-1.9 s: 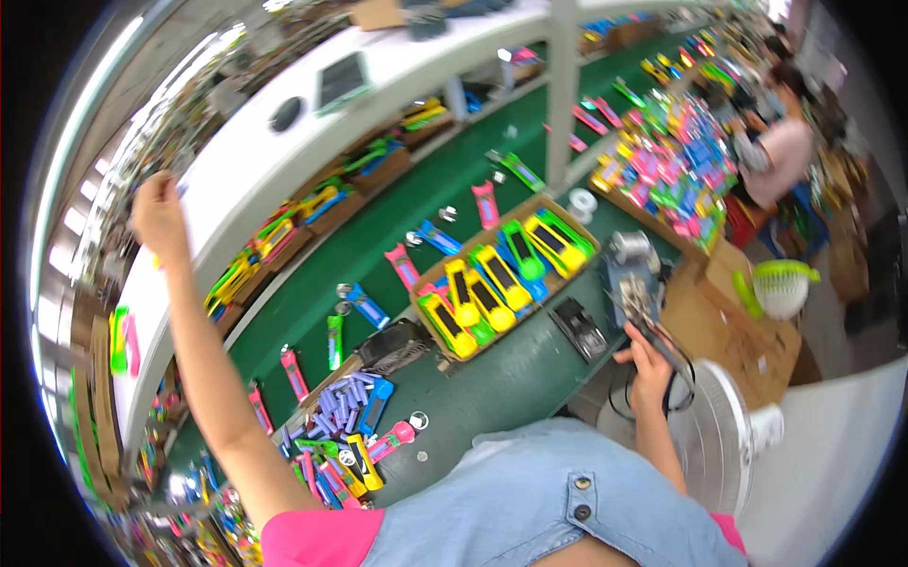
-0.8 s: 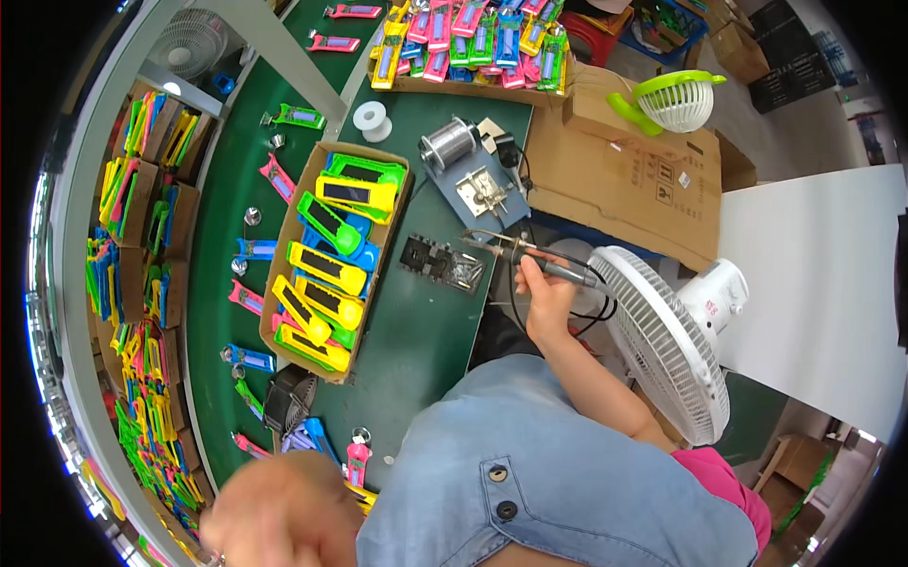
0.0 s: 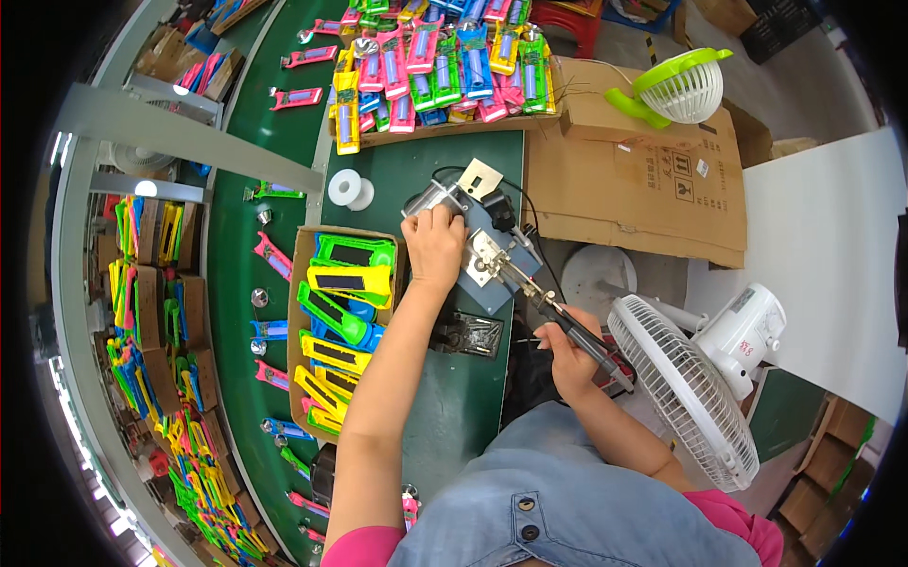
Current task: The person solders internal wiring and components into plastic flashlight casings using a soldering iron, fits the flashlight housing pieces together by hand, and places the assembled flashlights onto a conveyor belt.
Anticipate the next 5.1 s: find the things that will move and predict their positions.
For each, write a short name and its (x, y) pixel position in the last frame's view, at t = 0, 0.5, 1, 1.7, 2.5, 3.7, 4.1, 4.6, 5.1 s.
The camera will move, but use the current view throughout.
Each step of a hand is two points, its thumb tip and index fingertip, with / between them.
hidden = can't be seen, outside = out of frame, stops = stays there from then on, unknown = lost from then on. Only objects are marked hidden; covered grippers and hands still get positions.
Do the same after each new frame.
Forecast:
soldering iron with solder feed tube: (572, 326) (579, 325) (575, 320) (563, 316) (534, 279) (528, 272) (539, 280) (550, 284) (552, 283)
left hand: (465, 232)/(460, 224) (459, 222)/(458, 219) (465, 222)/(468, 208) (454, 256)/(458, 250) (476, 279)/(475, 271) (468, 257)/(465, 252) (451, 237)/(453, 233) stops
right hand: (547, 325)/(558, 308) (550, 322)/(561, 304) (548, 315)/(560, 297) (540, 312)/(548, 292) (508, 287)/(535, 259) (502, 263)/(524, 245) (514, 274)/(536, 257) (526, 275)/(546, 259) (528, 273)/(548, 259)

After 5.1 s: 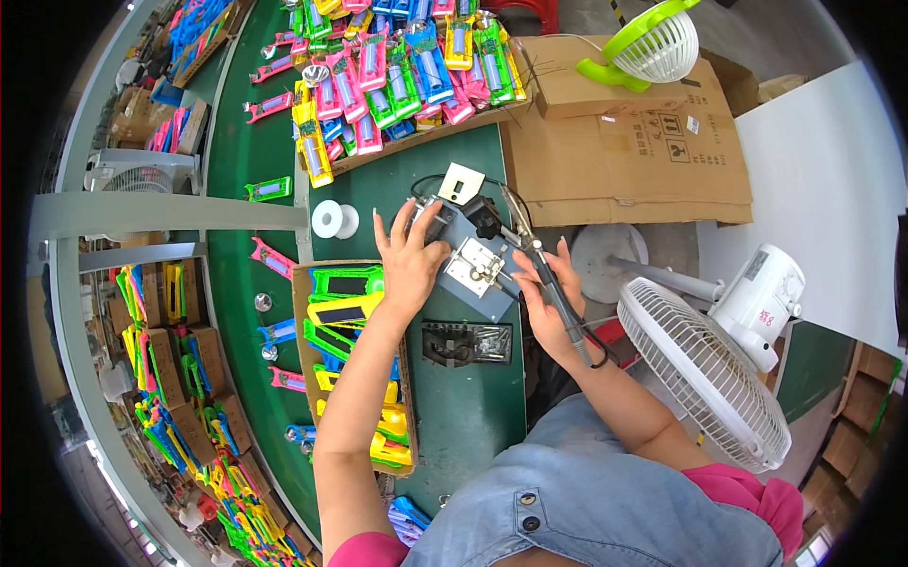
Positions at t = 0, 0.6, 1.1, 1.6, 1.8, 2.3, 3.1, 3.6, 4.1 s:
soldering iron with solder feed tube: (549, 285) (552, 283) (556, 282) (567, 287) (566, 287) (571, 286) stops
left hand: (443, 255)/(442, 252) (442, 253)/(440, 251) (427, 266)/(428, 253) (438, 259)/(434, 257) (435, 256)/(439, 252) (435, 263)/(436, 256) (439, 267)/(460, 246) (436, 256)/(435, 245) (444, 256)/(443, 248)
right hand: (523, 278)/(541, 261) (525, 277)/(539, 262) (532, 276)/(549, 261) (541, 278)/(559, 262) (540, 280)/(559, 264) (543, 278)/(560, 260) (541, 277)/(556, 259) (541, 285)/(560, 267) (549, 287)/(567, 272)

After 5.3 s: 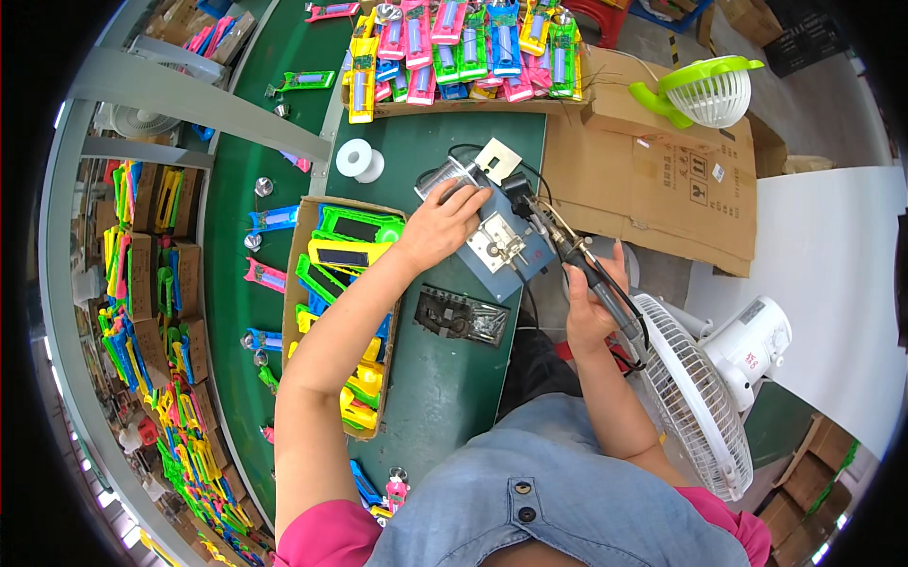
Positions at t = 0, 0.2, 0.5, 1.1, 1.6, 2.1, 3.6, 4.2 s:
soldering iron with solder feed tube: (596, 281) (596, 282) (596, 280) (590, 281) (591, 282) (592, 284) (479, 335) (441, 347)
left hand: (470, 224)/(474, 215) (471, 224)/(475, 215) (473, 228)/(478, 214) (473, 227)/(483, 210) (472, 222)/(484, 204) (472, 225)/(485, 209) (518, 469)/(519, 466) (613, 450)/(615, 446)

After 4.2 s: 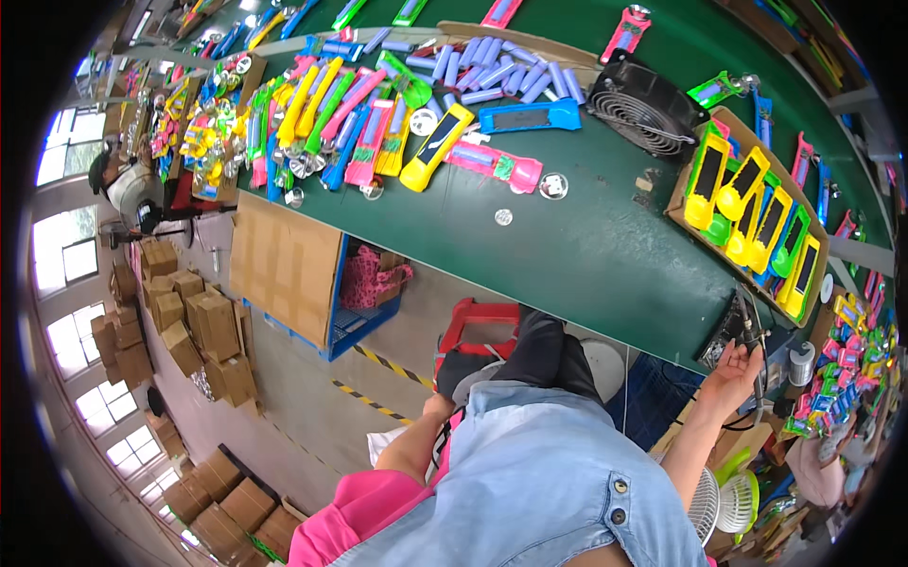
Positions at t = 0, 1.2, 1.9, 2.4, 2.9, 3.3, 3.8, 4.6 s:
soldering iron with solder feed tube: (752, 347) (774, 270) (755, 268) (731, 299) (680, 324) (684, 320) (699, 319) (705, 304)
blue flashlight casing with battery: (333, 50) (333, 50) (333, 50) (333, 50) (333, 50) (341, 47) (349, 45) (268, 18)
left hand: (450, 405)/(450, 404) (558, 333)/(566, 326) (550, 286)/(555, 282) (445, 283)/(446, 275) (459, 278)/(468, 254) (360, 22)/(362, 21) (341, 55)/(347, 32) (272, 30)/(253, 14)
right hand: (760, 353)/(753, 349) (785, 284)/(780, 281) (765, 283)/(765, 278) (732, 298)/(733, 288) (679, 316)/(687, 311) (686, 317)/(692, 312) (701, 320)/(706, 317) (707, 301)/(710, 295)

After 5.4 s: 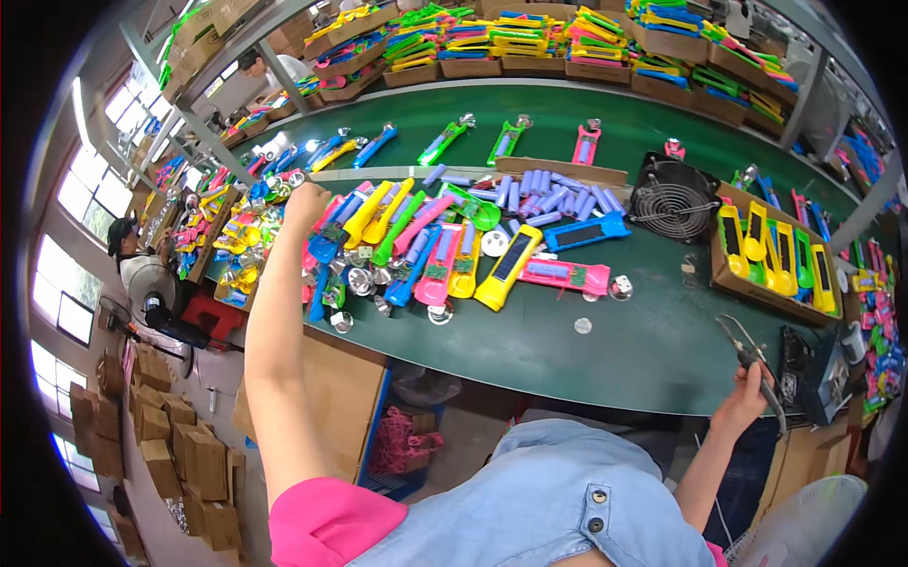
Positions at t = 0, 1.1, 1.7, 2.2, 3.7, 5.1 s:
soldering iron with solder feed tube: (758, 376) (762, 375) (771, 386) (773, 382) (755, 394) (746, 370)
yellow flashlight cover with solar panel: (509, 265) (509, 265) (509, 265) (509, 265) (505, 264) (635, 337)
red plastic stool: (505, 430) (505, 430) (505, 450) (509, 438) hidden hidden
left hand: (330, 195)/(323, 198) outside (491, 482)/(485, 481) (473, 496)/(472, 496) (513, 244)/(497, 232) (573, 337)/(575, 303)
right hand: (757, 367)/(758, 360) (762, 375)/(763, 365) (770, 383)/(772, 372) (775, 380)/(776, 375) (753, 385)/(758, 377) (740, 362)/(748, 359)

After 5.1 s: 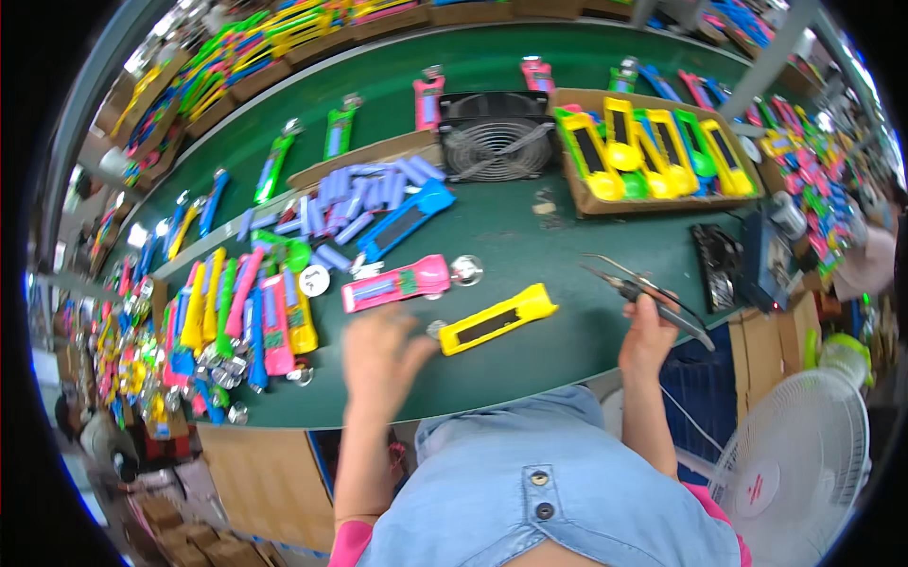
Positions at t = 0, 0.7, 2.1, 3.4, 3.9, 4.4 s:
soldering iron with solder feed tube: (653, 302) (641, 305) (649, 308) (632, 305) stops
yellow flashlight cover with solar panel: (495, 320) (495, 320) (313, 284) (304, 305) stops
pink flashlight casing with battery and reflector: (397, 285) (385, 309) (405, 311) (408, 345) (483, 344) (489, 346)
blue flashlight cover with solar panel: (406, 221) (406, 221) (406, 221) (406, 221) (511, 305) (508, 305)
left hand: (426, 352)/(409, 318) (388, 332)/(377, 296) (300, 312)/(295, 312) (433, 362)/(417, 325) (516, 357)/(502, 318) (522, 358)/(508, 322)
right hand: (642, 296)/(651, 288) (628, 299)/(634, 291) (639, 304)/(645, 296) (618, 299)/(623, 293) stops

